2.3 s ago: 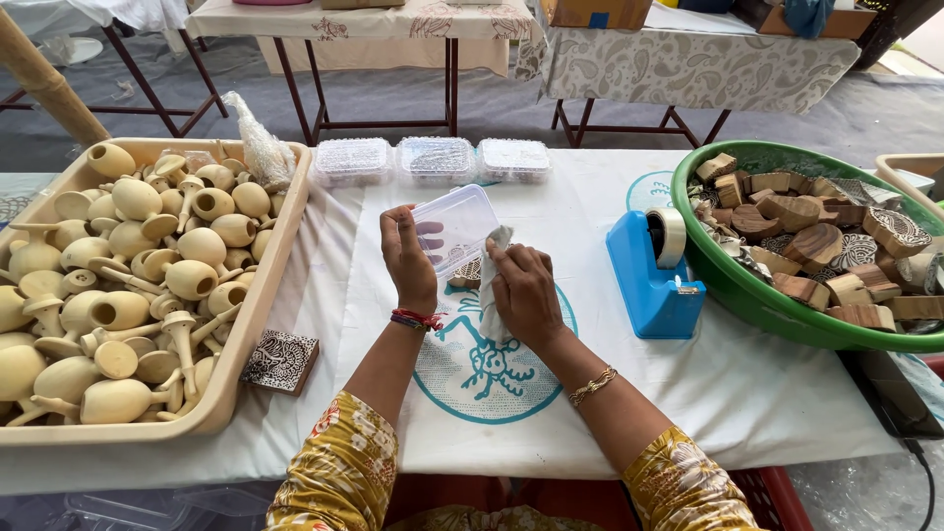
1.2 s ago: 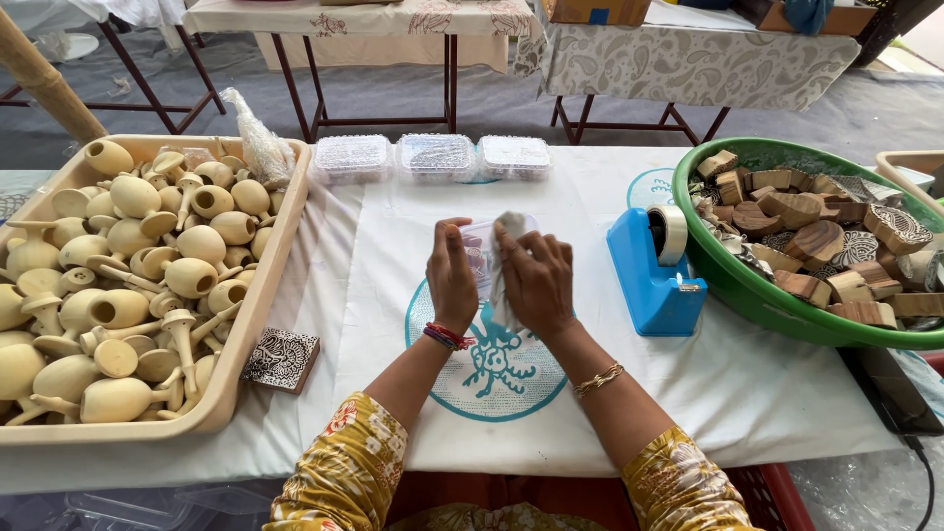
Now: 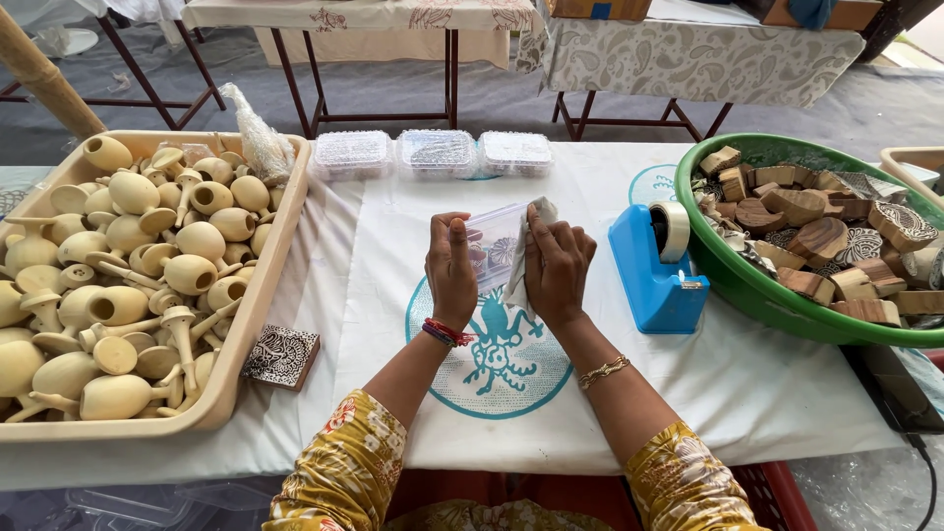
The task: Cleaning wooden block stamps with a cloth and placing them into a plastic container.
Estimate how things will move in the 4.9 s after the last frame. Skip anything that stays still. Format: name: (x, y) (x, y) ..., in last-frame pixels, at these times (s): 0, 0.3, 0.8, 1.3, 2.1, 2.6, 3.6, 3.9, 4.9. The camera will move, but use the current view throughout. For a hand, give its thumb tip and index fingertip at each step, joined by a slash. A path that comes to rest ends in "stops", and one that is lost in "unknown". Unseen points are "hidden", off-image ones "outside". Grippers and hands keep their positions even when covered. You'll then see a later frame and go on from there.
clear plastic container: (493, 245) (493, 246) (494, 242) (470, 228) (502, 237) (486, 240) (480, 234) (505, 243) (481, 236)
grey-white cloth: (524, 254) (503, 260) (505, 258) (507, 264) (486, 260) (512, 260) (470, 277) (489, 258) (513, 287)
left hand: (456, 223)/(471, 220) (458, 226)/(473, 224) (467, 225)/(476, 222) (423, 212)/(439, 206) (454, 227)/(471, 221) (471, 221)/(467, 223) (419, 217)/(444, 210) (462, 230)/(474, 228) (431, 207)/(448, 208)
right hand: (527, 233)/(532, 207) (499, 253)/(498, 221) (505, 251)/(502, 221) (514, 244)/(515, 215) (476, 273)/(472, 250) (516, 242)/(515, 214) (462, 291)/(455, 271) (476, 271)/(475, 253) (540, 232)/(511, 248)

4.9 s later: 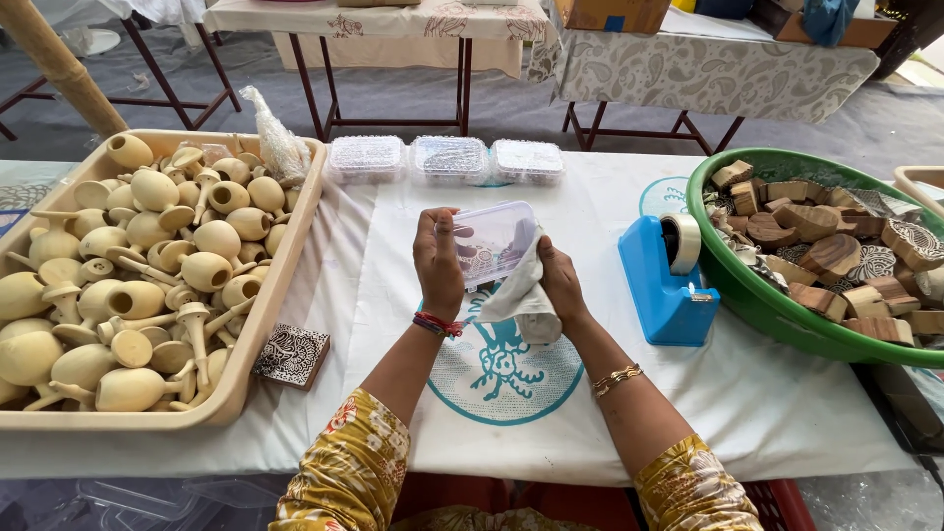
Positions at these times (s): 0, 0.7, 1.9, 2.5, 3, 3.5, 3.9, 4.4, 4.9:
clear plastic container: (491, 243) (481, 240) (486, 244) (501, 262) (489, 256) (505, 261) (505, 261) (497, 250) (477, 240)
grey-white cloth: (521, 295) (508, 288) (512, 293) (534, 280) (513, 279) (531, 268) (528, 274) (520, 283) (512, 273)
left hand: (443, 214)/(459, 215) (431, 211)/(449, 213) (438, 219)/(456, 218) (509, 248)/(497, 252) (486, 233)/(480, 233) (512, 253)/(497, 261) (503, 248)/(498, 256) (491, 235)/(484, 237) (466, 227)/(462, 228)
right hand: (550, 241)/(520, 257) (534, 245)/(514, 250) (532, 243)/(510, 253) (538, 237)/(521, 225) (524, 247)/(506, 243) (543, 245)/(529, 242) (543, 238)/(531, 250) (542, 246)/(518, 250) (502, 262)/(495, 254)

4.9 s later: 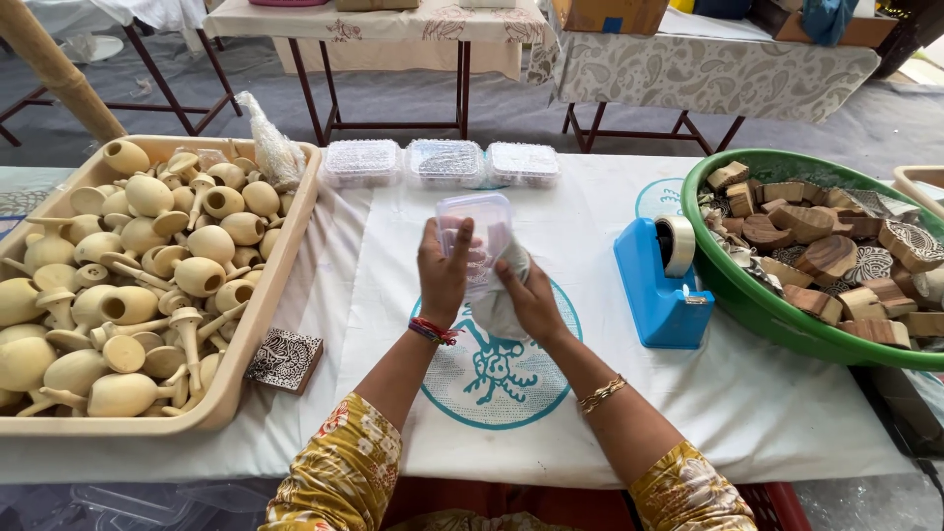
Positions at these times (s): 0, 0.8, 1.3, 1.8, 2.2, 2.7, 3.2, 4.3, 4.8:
clear plastic container: (476, 239) (469, 238) (491, 245) (490, 247) (443, 222) (497, 223) (507, 259) (483, 234) (498, 255)
grey-white cloth: (512, 271) (497, 293) (510, 285) (510, 291) (529, 259) (538, 260) (545, 262) (517, 280) (532, 252)
left hand: (465, 226)/(462, 227) (462, 218)/(460, 221) (480, 232)/(477, 235) (488, 229)/(480, 239) (428, 208)/(432, 210) (482, 227)/(454, 208) (497, 243)/(494, 223) (452, 221)/(445, 206) (490, 238)/(486, 234)
right hand: (502, 261)/(495, 253) (501, 262)/(491, 273) (518, 249)/(510, 267) (517, 249)/(508, 266) (552, 232)/(521, 238) (544, 228)/(532, 221) (559, 228)/(539, 242) (532, 236)/(517, 241) (535, 237)/(527, 220)

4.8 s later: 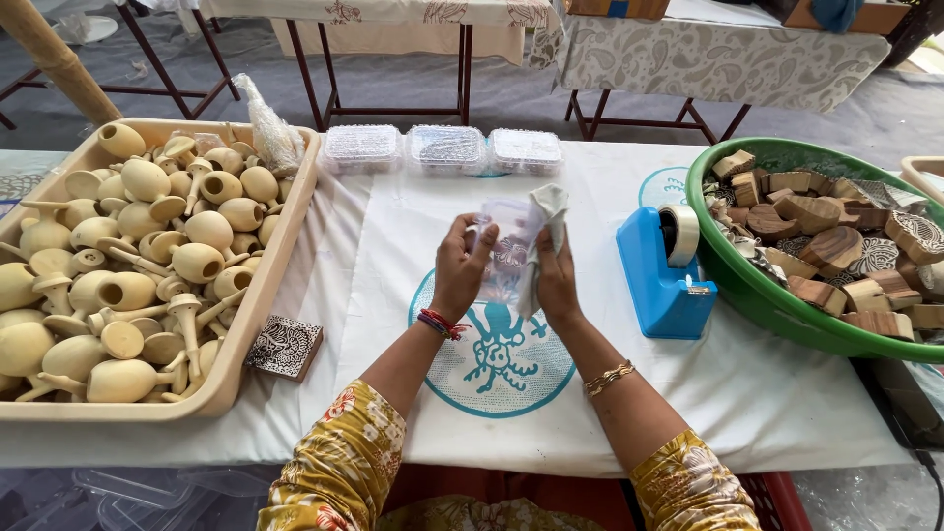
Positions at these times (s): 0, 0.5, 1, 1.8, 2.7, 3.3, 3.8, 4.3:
clear plastic container: (506, 248) (508, 245) (494, 230) (492, 227) (506, 243) (508, 242) (484, 229) (510, 251)
grey-white cloth: (541, 245) (536, 260) (515, 282) (513, 286) (526, 273) (528, 278) (506, 295) (535, 269)
left hand: (498, 230)/(495, 226) (495, 226)/(488, 225) (477, 211)/(473, 212) (477, 211)/(476, 210) (494, 226)/(490, 223) (487, 220)/(491, 218) (462, 208)/(465, 211) (492, 223)/(498, 226)
right hand: (545, 229)/(536, 212) (544, 231)/(525, 230) (529, 238)/(509, 251) (527, 242)/(505, 247) (543, 235)/(518, 242) (540, 232)/(519, 235) (516, 249)/(500, 256) (550, 227)/(528, 231)

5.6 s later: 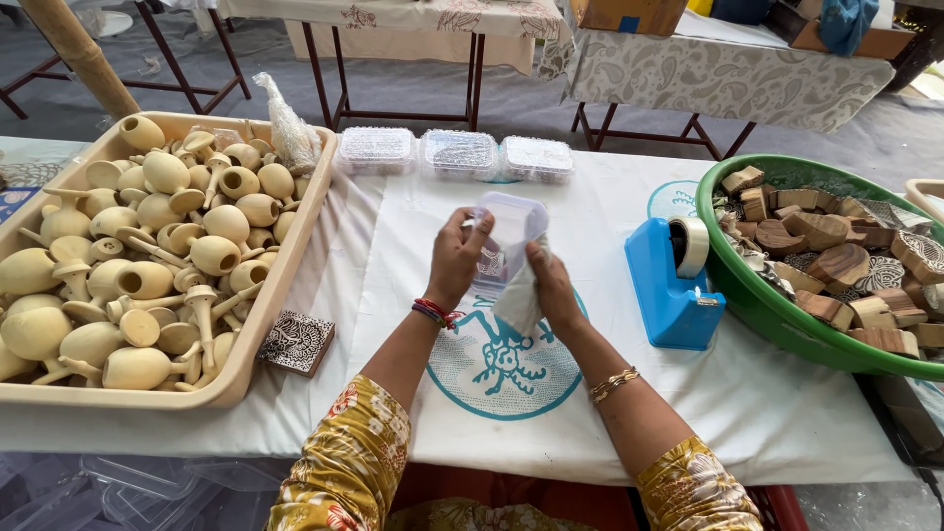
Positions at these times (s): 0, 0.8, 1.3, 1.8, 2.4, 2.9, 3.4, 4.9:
clear plastic container: (506, 239) (503, 253) (503, 240) (503, 240) (517, 252) (508, 234) (528, 236) (542, 250)
grey-white cloth: (522, 292) (552, 269) (543, 275) (540, 274) (560, 265) (545, 281) (551, 286) (557, 282)
left hand: (492, 219)/(493, 219) (492, 226)/(489, 210) (483, 216)/(478, 201) (489, 219)/(482, 202) (508, 231)/(500, 214) (482, 216)/(472, 203) (522, 242)/(515, 224) (538, 253)/(525, 236)
right hand: (537, 245)/(515, 255) (549, 241)/(538, 244) (548, 243)/(532, 244) (551, 241)/(532, 243) (572, 233)/(551, 233) (559, 237)/(538, 237) (563, 234)/(533, 238) (581, 230)/(550, 231)

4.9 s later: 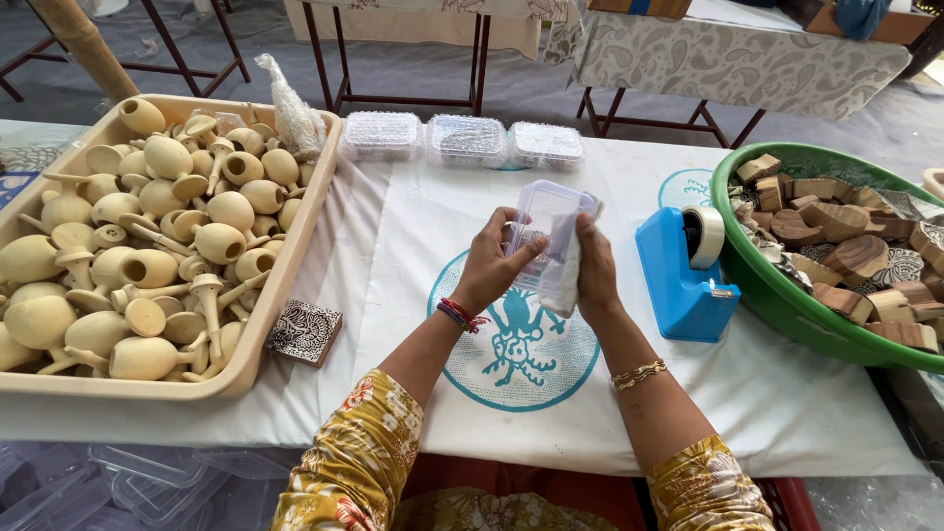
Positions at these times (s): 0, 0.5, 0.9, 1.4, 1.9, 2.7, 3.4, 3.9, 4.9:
clear plastic container: (549, 239) (535, 223) (550, 240) (522, 206) (525, 232) (478, 208) (529, 249) (544, 267) (527, 266)
grey-white cloth: (563, 271) (555, 277) (569, 270) (557, 262) (569, 259) (542, 264) (549, 287) (577, 279) (546, 279)
left hand: (545, 242)/(531, 224) (524, 224)/(514, 210) (549, 247)/(532, 230) (519, 218)/(495, 198) (516, 215)/(504, 185) (470, 202)/(449, 176) (520, 234)/(541, 218) (535, 247)/(555, 239) (524, 241)/(547, 235)
right hand: (590, 219)/(557, 219) (567, 228)/(547, 235) (590, 222)/(559, 230) (567, 227)/(550, 231) (576, 224)/(556, 233) (526, 264)/(539, 236) (562, 246)/(569, 200) (576, 230)/(601, 195) (561, 250)/(573, 201)

